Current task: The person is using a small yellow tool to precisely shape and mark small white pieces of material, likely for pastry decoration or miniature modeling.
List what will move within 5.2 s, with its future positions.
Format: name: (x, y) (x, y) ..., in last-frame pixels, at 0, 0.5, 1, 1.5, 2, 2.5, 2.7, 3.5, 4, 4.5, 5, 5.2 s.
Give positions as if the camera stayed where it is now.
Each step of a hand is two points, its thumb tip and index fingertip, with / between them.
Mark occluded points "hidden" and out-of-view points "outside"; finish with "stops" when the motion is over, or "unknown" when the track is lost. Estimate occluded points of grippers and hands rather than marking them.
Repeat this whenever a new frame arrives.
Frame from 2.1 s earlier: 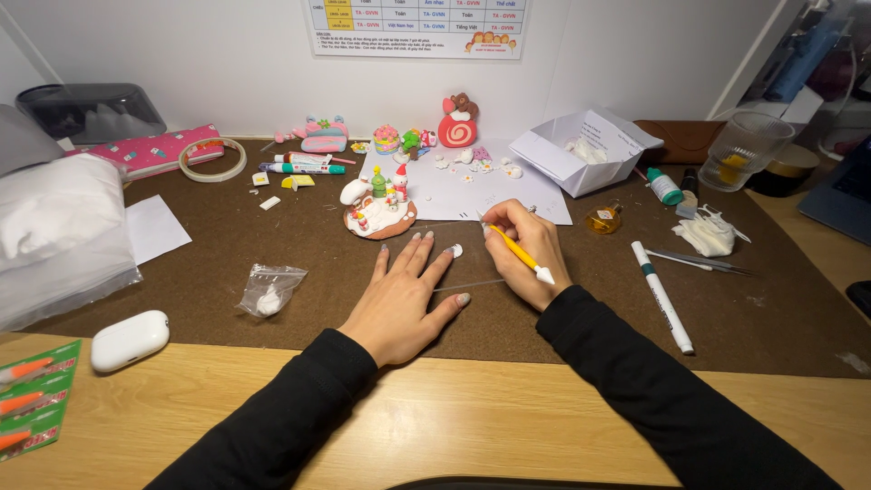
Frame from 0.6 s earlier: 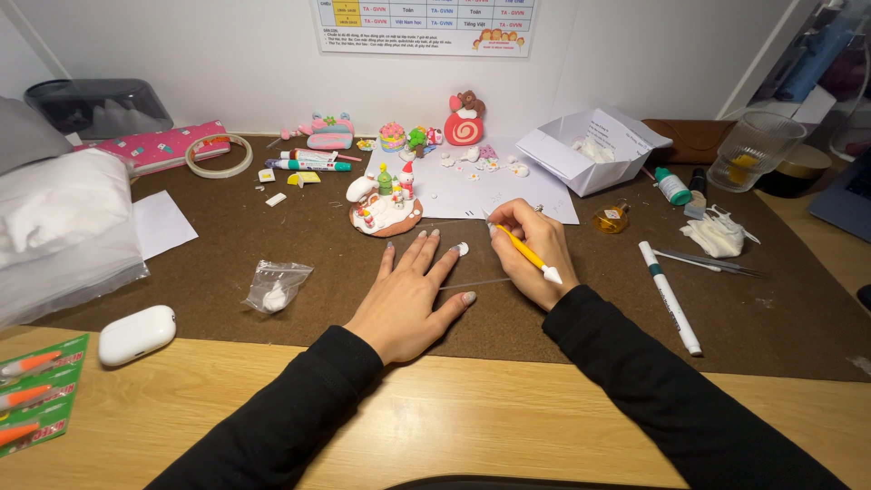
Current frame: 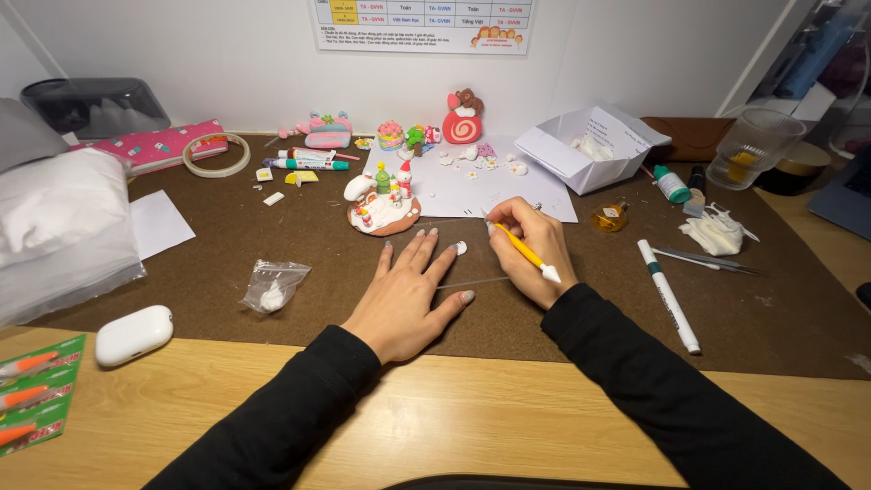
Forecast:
left hand: (469, 295)/(456, 250) (474, 273)/(468, 237) (463, 275)/(465, 245) (463, 279)/(457, 252) (461, 282)/(447, 258) (465, 282)/(460, 262) (458, 281)/(455, 271) (445, 256)/(456, 248) (449, 257)/(451, 257) stops

